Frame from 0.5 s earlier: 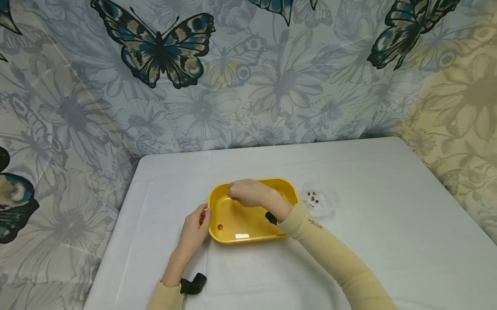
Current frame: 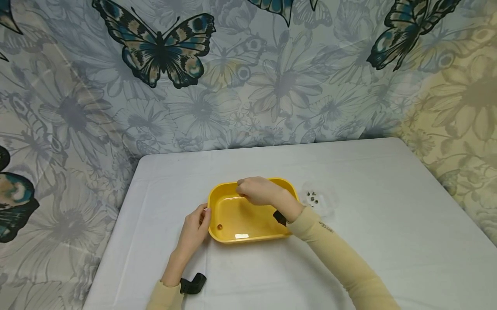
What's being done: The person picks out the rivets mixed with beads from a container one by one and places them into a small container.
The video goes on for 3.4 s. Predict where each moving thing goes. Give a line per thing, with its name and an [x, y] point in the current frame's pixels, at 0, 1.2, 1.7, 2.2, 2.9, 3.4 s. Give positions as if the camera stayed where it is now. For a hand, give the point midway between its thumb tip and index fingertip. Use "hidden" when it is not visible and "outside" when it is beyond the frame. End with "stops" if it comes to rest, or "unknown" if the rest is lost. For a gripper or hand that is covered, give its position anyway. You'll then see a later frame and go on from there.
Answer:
small metal rivet: [241, 195] [265, 190] [280, 187] [289, 186] [311, 187] [317, 191]
right hand: [251, 198] [274, 191] [289, 189] [297, 189] [315, 191] [322, 194]

